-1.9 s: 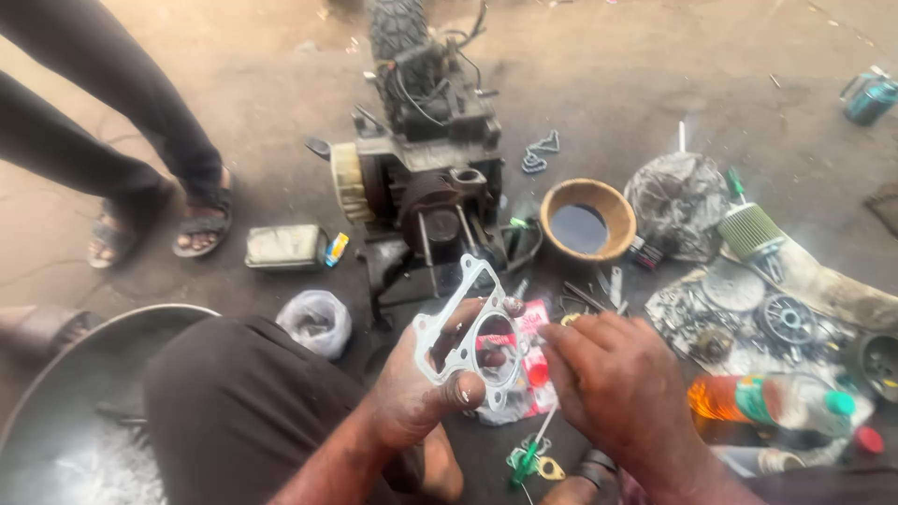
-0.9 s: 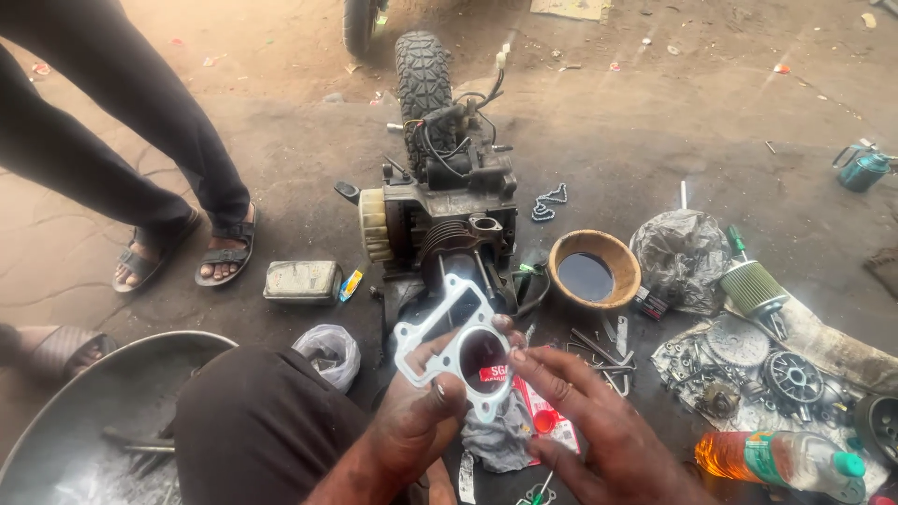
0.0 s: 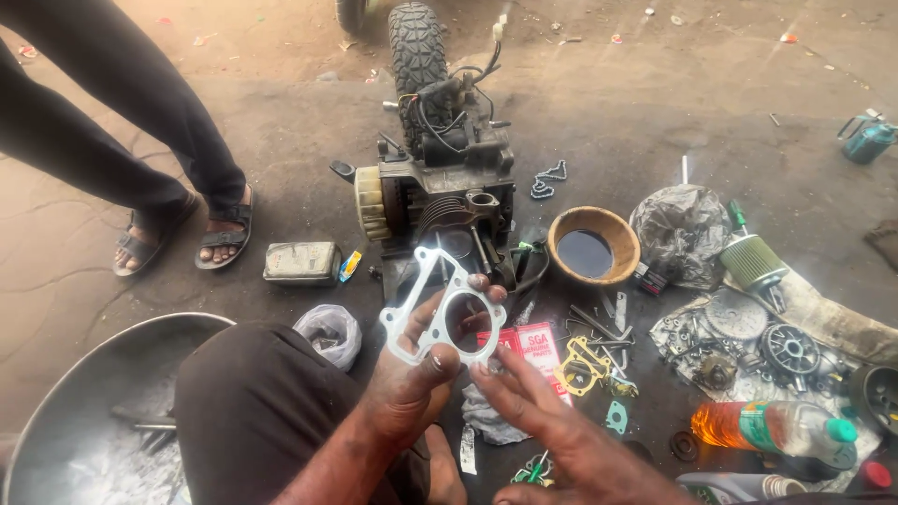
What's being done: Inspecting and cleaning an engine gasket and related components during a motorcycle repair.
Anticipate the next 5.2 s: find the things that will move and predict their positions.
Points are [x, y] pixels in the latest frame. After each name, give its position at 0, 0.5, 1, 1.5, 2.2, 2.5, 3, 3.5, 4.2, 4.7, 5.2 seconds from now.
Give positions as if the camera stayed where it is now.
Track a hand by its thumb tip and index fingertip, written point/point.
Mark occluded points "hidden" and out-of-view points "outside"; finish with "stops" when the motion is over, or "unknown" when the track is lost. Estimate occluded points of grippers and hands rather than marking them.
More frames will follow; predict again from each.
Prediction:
silver metal cylinder head gasket: [445, 314] [492, 346] [481, 330] [504, 354] [504, 348] [500, 349] [507, 346] [511, 346] [492, 349] stops
left hand: [440, 355]/[476, 286] [509, 405]/[540, 338] [490, 373]/[518, 313] [508, 411]/[543, 354] [479, 365]/[537, 362] [490, 356]/[528, 384] [501, 373]/[534, 363] [519, 393]/[486, 303] [495, 409]/[491, 276] [480, 403]/[501, 289] [474, 388]/[501, 289]
right hand: [498, 503]/[477, 380] [510, 479]/[508, 322] [503, 498]/[492, 361] [527, 445]/[496, 327] [653, 327]/[533, 335] [600, 380]/[519, 336] [535, 401]/[522, 329] [550, 368]/[546, 380] [547, 371]/[523, 387] [519, 459]/[502, 318] [530, 461]/[503, 330]

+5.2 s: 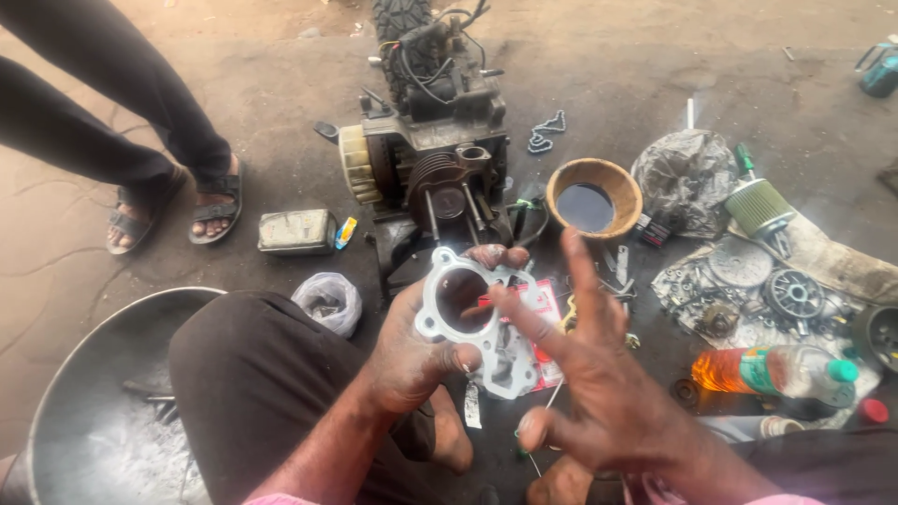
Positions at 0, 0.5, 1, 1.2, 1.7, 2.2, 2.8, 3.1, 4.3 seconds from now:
silver metal cylinder head gasket: [484, 321] [506, 346] [510, 344] [506, 342] [506, 344] [511, 348] [469, 312] [451, 299] [476, 307]
left hand: [469, 360]/[498, 253] [503, 392]/[534, 293] [509, 397]/[533, 314] [499, 386]/[528, 289] [493, 385]/[523, 275] [493, 379]/[524, 273] [447, 349]/[475, 238] [436, 333]/[448, 223] [461, 335]/[479, 236]
right hand: [531, 432]/[502, 297] [524, 445]/[470, 318] [535, 391]/[507, 274] [526, 461]/[469, 328] [553, 439]/[492, 309] [567, 445]/[491, 328] [568, 493]/[506, 388] [557, 464]/[495, 361] [517, 455]/[498, 308]

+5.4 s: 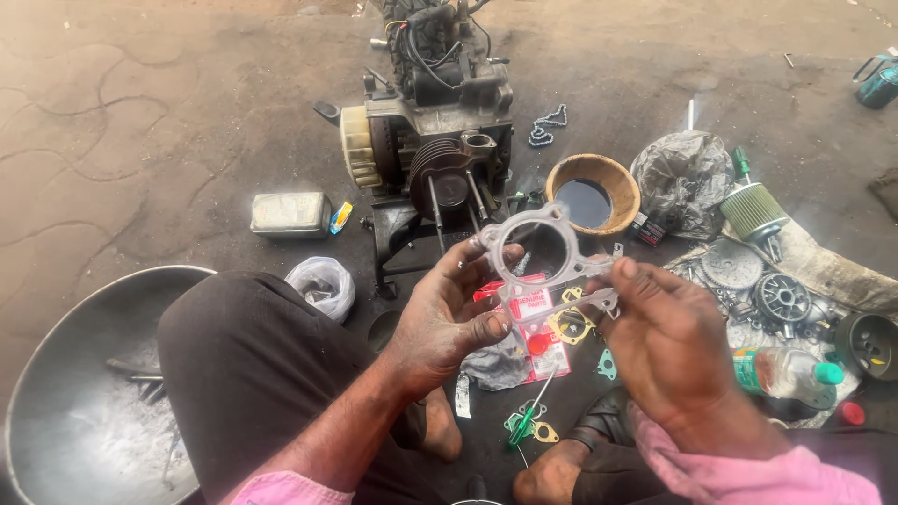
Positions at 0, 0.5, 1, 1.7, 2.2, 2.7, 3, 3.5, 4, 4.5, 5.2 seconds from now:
silver metal cylinder head gasket: [549, 274] [511, 327] [472, 290] [493, 299] [489, 304] [520, 332] [515, 331] [514, 324] [483, 302] [491, 308] [512, 320]
left hand: [505, 323]/[504, 238] [470, 344]/[539, 265] [423, 314]/[490, 231] [441, 328]/[513, 246] [450, 327]/[514, 251] [485, 365]/[554, 290] [484, 359]/[550, 286] [478, 358]/[540, 283] [457, 325]/[505, 242] [488, 334]/[512, 263] [468, 320]/[526, 271]
right hand: [631, 267]/[614, 275] [582, 294]/[555, 309] [526, 402]/[530, 273] [532, 416]/[514, 280] [516, 469]/[482, 327] [557, 442]/[493, 317] [533, 450]/[480, 315] [548, 377]/[520, 269] [529, 396]/[503, 288] [538, 452]/[502, 311] [563, 314]/[558, 282]

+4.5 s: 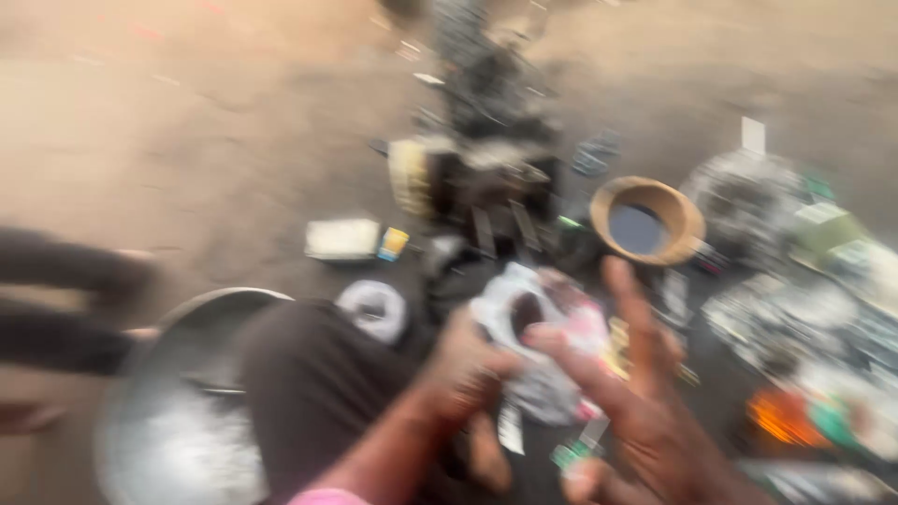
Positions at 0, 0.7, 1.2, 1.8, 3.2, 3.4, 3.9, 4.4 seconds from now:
silver metal cylinder head gasket: [533, 334] [554, 346] [489, 305] [487, 302] [573, 299] [564, 321] [527, 349] [512, 330]
left hand: [531, 359]/[553, 290] [511, 345]/[567, 298] [423, 319]/[506, 258] [422, 312]/[504, 250] [491, 353]/[544, 277] [478, 336]/[546, 277] [478, 363]/[547, 280] [465, 337]/[523, 260]
right hand: [581, 477]/[544, 337] [607, 342]/[601, 309] [519, 403]/[539, 293] [530, 400]/[565, 279] [645, 319]/[626, 307] [653, 306]/[629, 316] [612, 350]/[607, 279] [563, 457]/[522, 345]

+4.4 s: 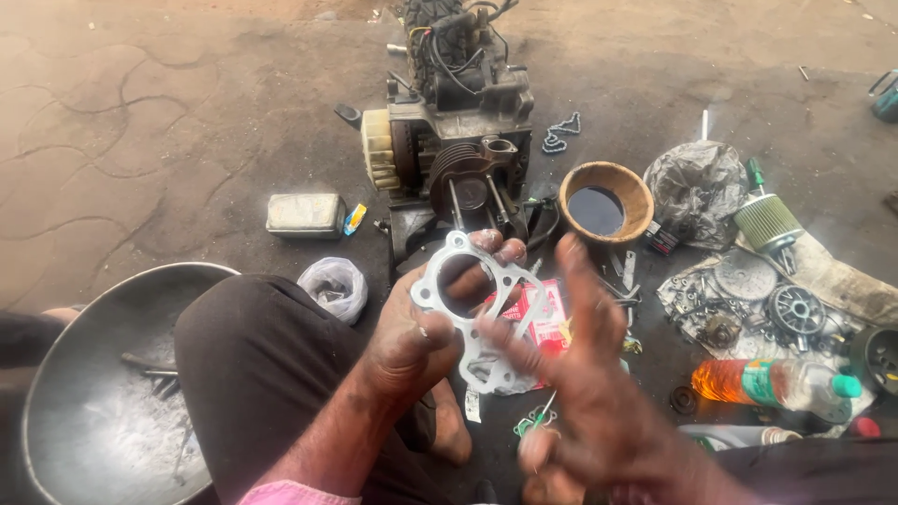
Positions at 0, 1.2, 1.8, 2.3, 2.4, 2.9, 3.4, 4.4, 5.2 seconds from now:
silver metal cylinder head gasket: [478, 310] [497, 316] [494, 318] [525, 350] [529, 350] [523, 350] [536, 369] [488, 306] [491, 323]
left hand: [430, 317]/[491, 238] [447, 331]/[501, 244] [443, 333]/[498, 240] [493, 378]/[539, 277] [499, 389]/[544, 279] [488, 370]/[539, 274] [502, 391]/[551, 323] [453, 330]/[495, 241] [433, 332]/[505, 250]
right hand: [528, 439]/[487, 326] [529, 388]/[523, 390] [546, 399]/[555, 309] [549, 430]/[514, 300] [553, 412]/[526, 274] [539, 456]/[494, 317] [573, 409]/[525, 287] [528, 465]/[484, 335] [554, 432]/[517, 302]

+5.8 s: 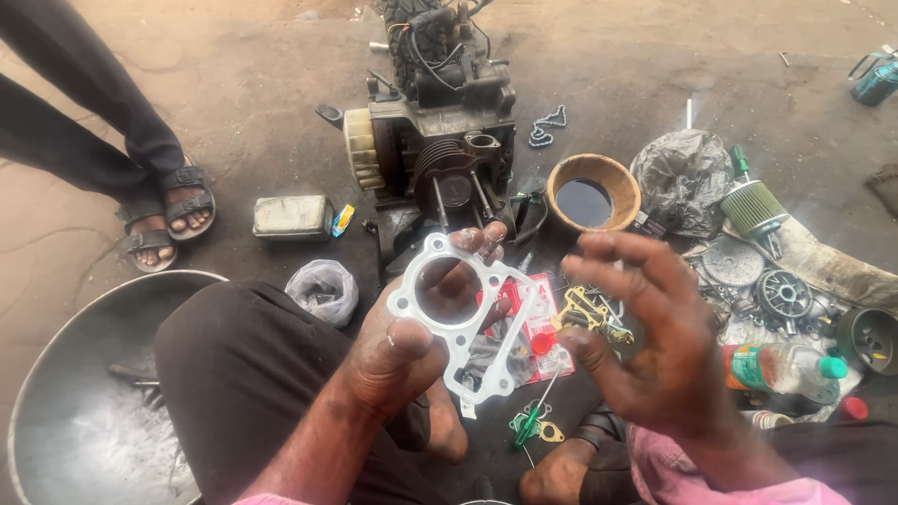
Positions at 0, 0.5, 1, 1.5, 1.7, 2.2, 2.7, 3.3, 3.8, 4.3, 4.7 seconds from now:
silver metal cylinder head gasket: [463, 313] [470, 317] [480, 326] [485, 330] [481, 328] [484, 330] [487, 334] [492, 333] [449, 307] [438, 299] [445, 303]
left hand: [392, 332]/[473, 235] [400, 335]/[481, 239] [421, 349]/[490, 250] [436, 352]/[502, 259] [421, 351]/[495, 254] [434, 353]/[498, 259] [442, 356]/[504, 264] [440, 348]/[514, 265] [397, 321]/[460, 236] [368, 310]/[446, 231] [384, 310]/[450, 229]
right hand: [559, 329]/[574, 267] [545, 335]/[575, 242] [543, 337]/[578, 233] [545, 344]/[571, 236] [546, 344]/[576, 235] [551, 342]/[573, 238] [565, 339]/[565, 244] [553, 342]/[550, 237] [532, 336]/[530, 313] [537, 324]/[525, 283] [548, 322]/[540, 286]

